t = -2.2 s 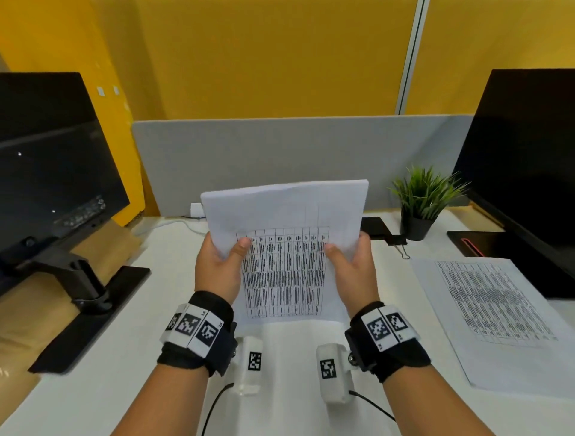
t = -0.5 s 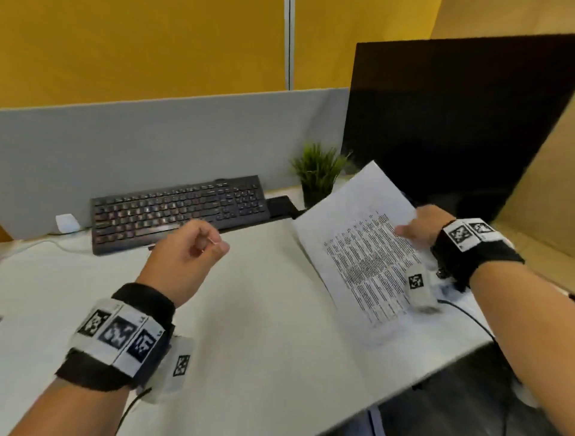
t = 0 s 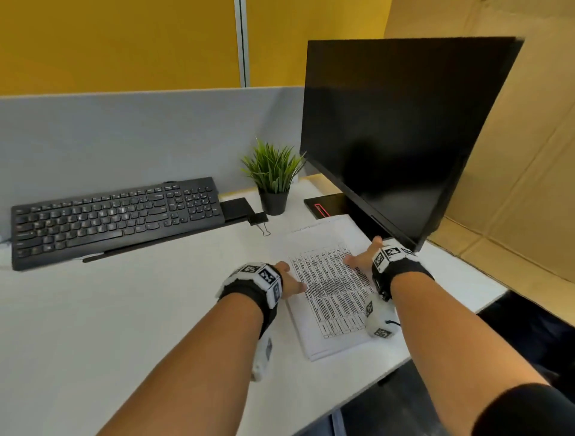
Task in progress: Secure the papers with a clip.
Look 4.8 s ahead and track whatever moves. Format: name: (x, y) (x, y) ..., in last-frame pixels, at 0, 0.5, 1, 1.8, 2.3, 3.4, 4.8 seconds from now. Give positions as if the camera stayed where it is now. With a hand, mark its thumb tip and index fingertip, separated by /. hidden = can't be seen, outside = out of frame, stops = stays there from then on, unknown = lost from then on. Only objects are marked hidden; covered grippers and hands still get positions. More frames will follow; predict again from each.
stack of printed papers: (329, 283) (307, 257) (142, 218) (80, 268) (85, 265) (92, 265) (87, 285)
left hand: (306, 282)/(284, 264) (309, 248)/(274, 254) (98, 226)/(73, 211) (5, 273)/outside (5, 274)/outside outside outside
right hand: (339, 260)/(375, 242) (311, 210)/(310, 196) (203, 206)/(210, 181) (143, 254)/(147, 232) (140, 263)/(151, 240) (176, 249)/(182, 221) (162, 226)/(194, 184)

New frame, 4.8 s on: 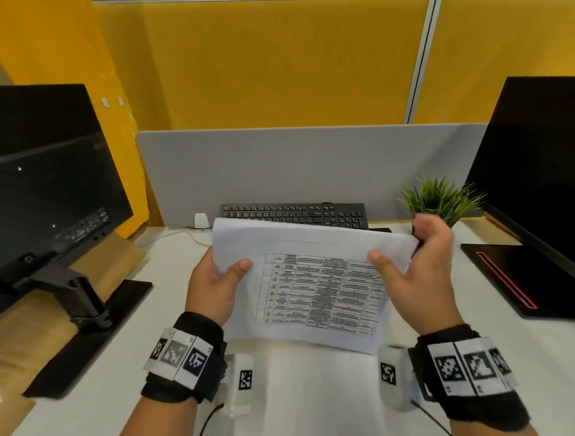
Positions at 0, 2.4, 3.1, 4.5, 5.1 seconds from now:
stack of printed papers: (310, 283) (326, 257) (316, 280) (322, 295) (333, 302)
black binder clip: hidden hidden (446, 151) (346, 232) (334, 246)
left hand: (248, 256)/(243, 241) (290, 224)/(289, 212) (271, 228)/(266, 224) (300, 232)/(297, 227) (303, 227)/(303, 229)
right hand: (374, 249)/(410, 217) (409, 245)/(423, 241) (462, 118)/(446, 112) (346, 235)/(347, 192) (347, 241)/(329, 211)

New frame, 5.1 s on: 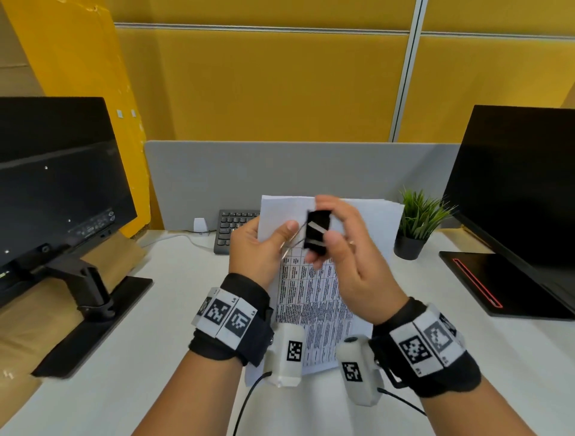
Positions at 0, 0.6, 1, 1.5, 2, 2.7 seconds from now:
stack of printed papers: (316, 283) (319, 282) (334, 275) (351, 277) (354, 278) (349, 281)
black binder clip: (316, 232) (304, 249) (348, 188) (354, 210) (361, 211) (349, 216)
left hand: (293, 221)/(293, 222) (293, 226)/(294, 227) (309, 223)/(308, 215) (335, 224)/(337, 217) (332, 223)/(325, 216) (325, 224)/(313, 218)
right hand: (327, 228)/(313, 204) (316, 244)/(295, 223) (355, 196)/(357, 148) (353, 214)/(339, 179) (340, 256)/(320, 195) (346, 239)/(347, 220)

